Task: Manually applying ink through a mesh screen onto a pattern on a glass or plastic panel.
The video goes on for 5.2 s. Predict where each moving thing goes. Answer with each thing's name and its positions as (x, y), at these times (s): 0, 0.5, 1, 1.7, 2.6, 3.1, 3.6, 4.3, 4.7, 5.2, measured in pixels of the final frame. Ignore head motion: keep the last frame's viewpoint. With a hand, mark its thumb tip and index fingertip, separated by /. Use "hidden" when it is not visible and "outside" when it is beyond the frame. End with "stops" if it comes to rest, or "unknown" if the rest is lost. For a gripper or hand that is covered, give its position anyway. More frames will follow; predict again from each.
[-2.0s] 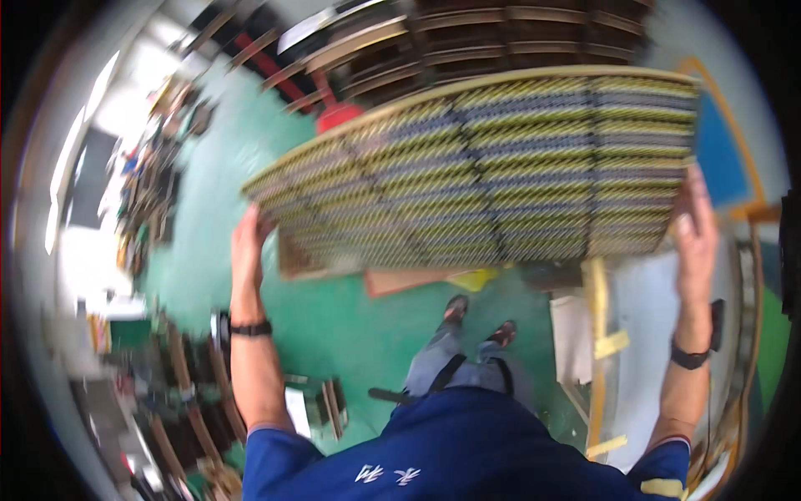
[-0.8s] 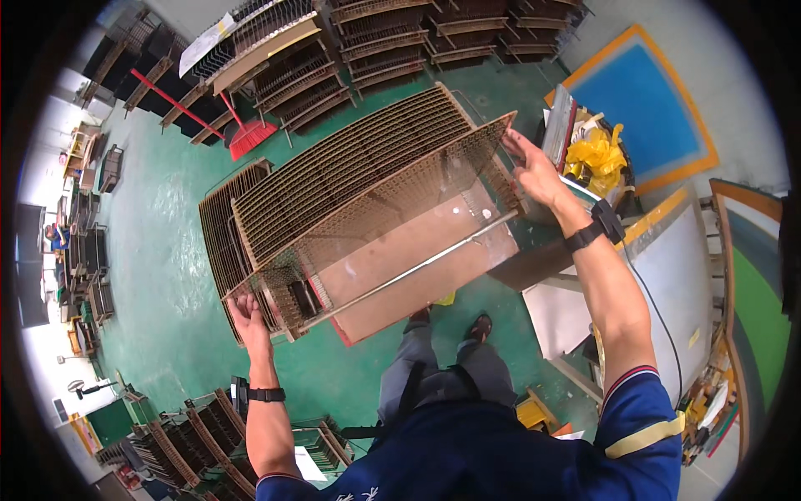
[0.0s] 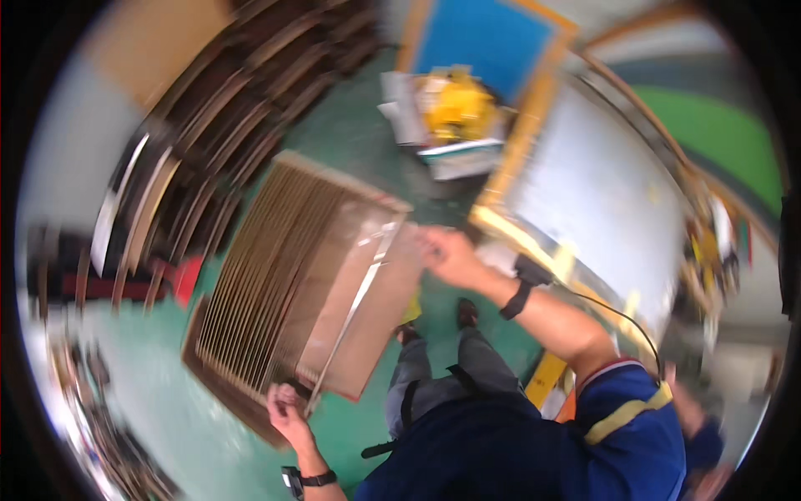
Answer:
black patterned circuit panel: hidden (617, 419) (617, 419) (626, 420) (622, 329) (615, 286) (618, 211) (622, 226) (624, 226) (616, 227)
left hand: (289, 395)/(278, 383) (450, 300)/(447, 285) (557, 359)/(554, 347) (574, 371)/(572, 361) (614, 309)/(615, 302) (577, 273)/(584, 266) (564, 324)/(574, 303) (569, 312)/(583, 291) (568, 313)/(580, 292) unknown
right hand: (430, 251)/(418, 228) (609, 387)/(619, 379) (617, 442)/(629, 440) (624, 445)/(627, 444) (672, 387)/(658, 384) (657, 338)/(648, 338) (641, 262)/(636, 263) (634, 272)/(628, 273) stops

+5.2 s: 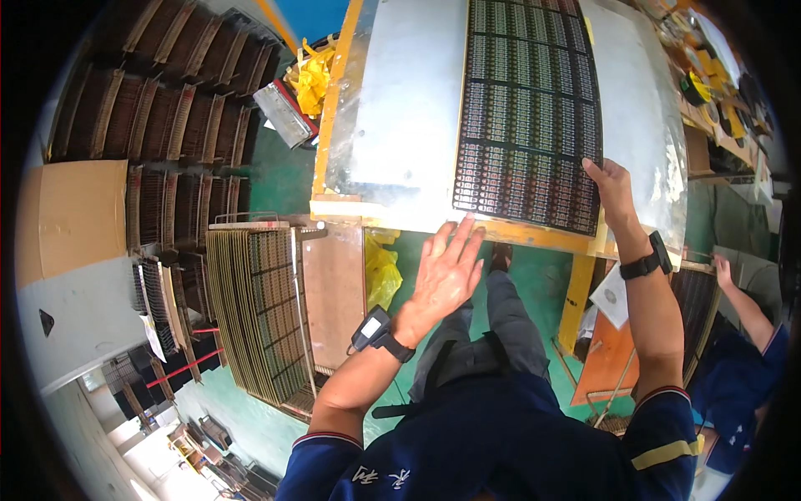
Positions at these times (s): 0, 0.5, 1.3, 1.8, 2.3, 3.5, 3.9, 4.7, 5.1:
black patterned circuit panel: (529, 106) (532, 101) (537, 83) (540, 78) (528, 71) (559, 87) hidden hidden hidden
orange-framed mesh printing screen: hidden hidden hidden hidden hidden outside (519, 104) (504, 93) (511, 102)
right hand: (584, 160)/(582, 165) (582, 163)/(598, 145) (569, 165)/(593, 120) (580, 92)/(598, 62) (561, 59)/(575, 37) unknown

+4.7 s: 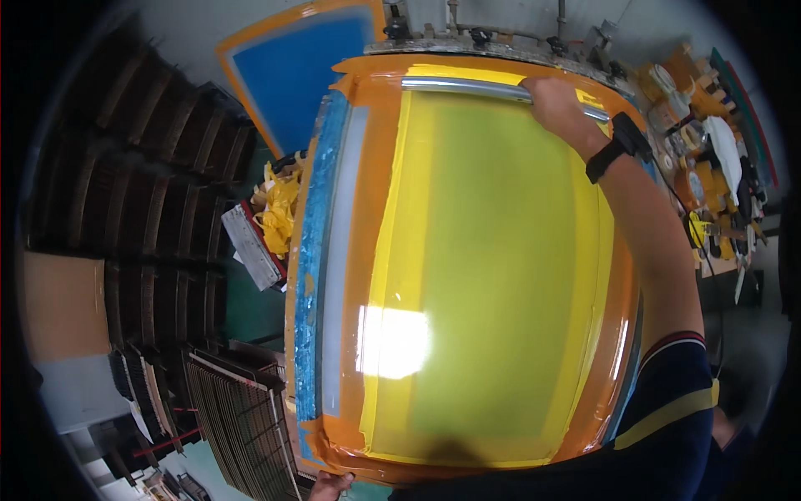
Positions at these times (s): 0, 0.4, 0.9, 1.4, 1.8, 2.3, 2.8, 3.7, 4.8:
orange-framed mesh printing screen: (482, 257) (488, 270) (483, 307) (488, 283) (488, 283) (488, 283) (488, 283) (488, 283) hidden
metal squeegee with green blade: (507, 93) (538, 88) (473, 435) outside outside (462, 477) (496, 309) (517, 102) hidden
left hand: (348, 474)/(347, 474) (347, 477)/(345, 464) (346, 462)/(348, 453) (358, 493)/(353, 482) (365, 472)/(378, 469) (365, 421)/(385, 410) (380, 248)/(398, 239) (347, 183)/(356, 136) (359, 435)/(373, 417)
right hand: (542, 95)/(528, 81) (564, 98)/(553, 87) (516, 357)/(505, 347) (485, 488)/(480, 485) (550, 477)/(549, 476) (560, 434)/(560, 422) (603, 290)/(599, 285) (579, 84)/(579, 62) unknown

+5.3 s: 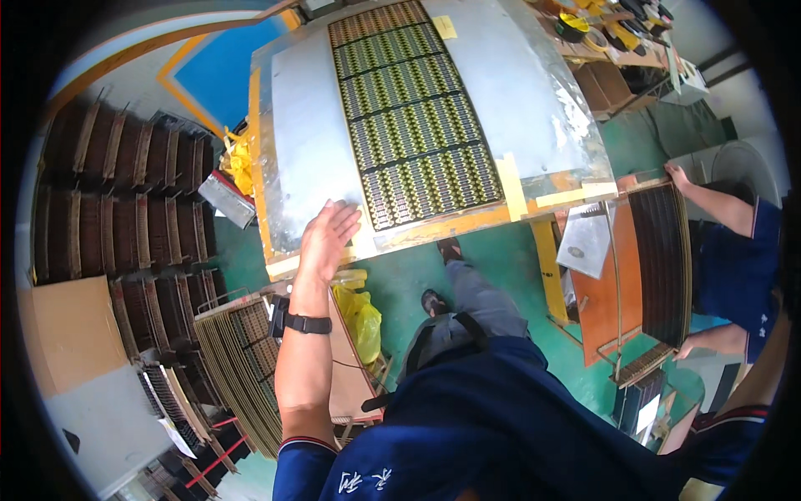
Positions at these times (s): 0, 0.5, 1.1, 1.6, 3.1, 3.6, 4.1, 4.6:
black patterned circuit panel: (411, 106) (426, 108) (411, 102) (336, 196) (262, 396) (330, 381) stops
black patterned circuit panel: (655, 266) (655, 266) (655, 266) (655, 266) (655, 266) (655, 266) (655, 266) (674, 243)
left hand: (329, 202)/(344, 204) (345, 194)/(360, 198) (333, 198)/(352, 195) (253, 313)/(272, 308) (335, 471)/(328, 482) (323, 455)/(312, 458) (312, 323)/(308, 308) (487, 286)/(481, 273)

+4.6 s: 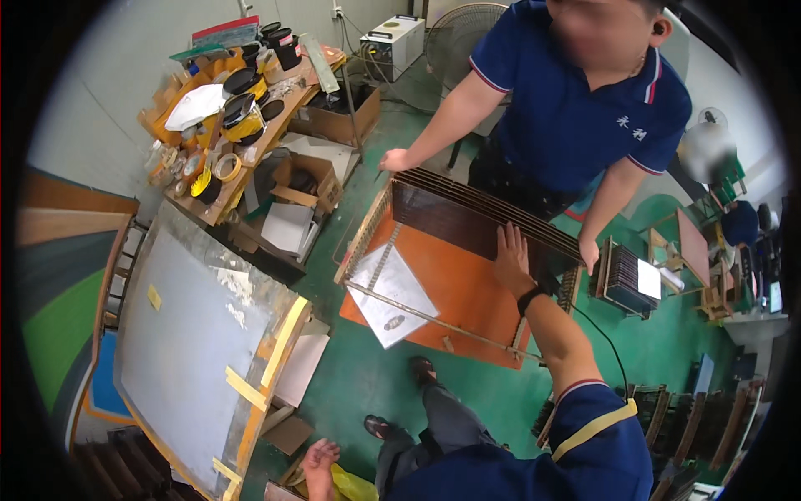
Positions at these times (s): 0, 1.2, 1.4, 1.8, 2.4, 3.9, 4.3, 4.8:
black patterned circuit panel: (469, 232) (275, 385) (292, 404) (294, 473) (209, 319) (190, 344) (191, 343) (165, 333)
left hand: (328, 450)/(323, 440) (228, 421)/(230, 401) (239, 445)/(234, 423) (264, 498)/(255, 476) (246, 475)/(237, 461) (298, 432)/(267, 416) (299, 432)/(269, 416) (291, 438)/(264, 415)
right hand: (501, 255)/(502, 225) (430, 315)/(409, 326) (441, 307)/(419, 315) (322, 316)/(272, 281) (207, 246)/(234, 251) (218, 261)/(228, 265) (221, 261)/(230, 266) (214, 291)/(203, 252)

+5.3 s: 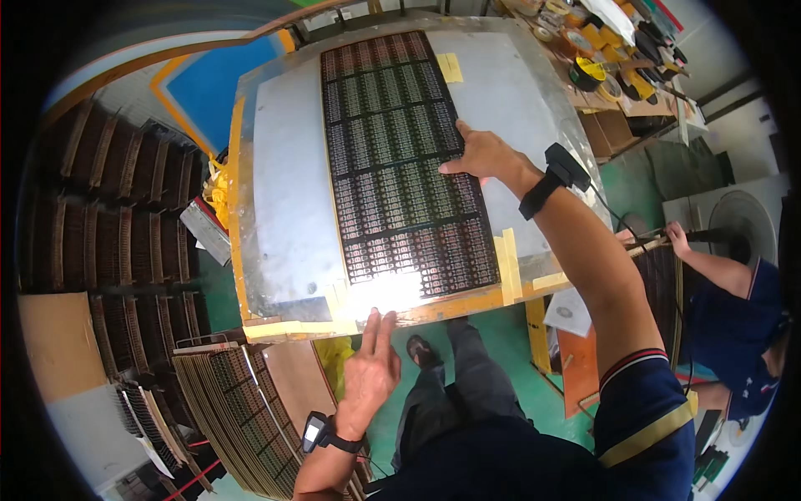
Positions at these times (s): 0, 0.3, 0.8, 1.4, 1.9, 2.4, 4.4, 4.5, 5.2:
black patterned circuit panel: (400, 160) (420, 199) (768, 285) hidden hidden hidden hidden hidden hidden
orange-framed mesh printing screen: (138, 50) (138, 50) (138, 50) (411, 172) (403, 168) (403, 165) (404, 191) stops
metal squeegee with green blade: hidden hidden hidden outside outside (334, 10) (409, 387) (407, 387) (346, 144)
left hand: (388, 351)/(390, 314) (370, 349)/(367, 312) (352, 357)/(333, 326) (298, 431)/(276, 389) (354, 389)/(352, 380) (368, 414)/(363, 404) (324, 379)/(337, 361) (323, 375)/(336, 356) (291, 183)/(305, 170)
right hand: (447, 169)/(466, 123) (479, 242)/(469, 179) unknown

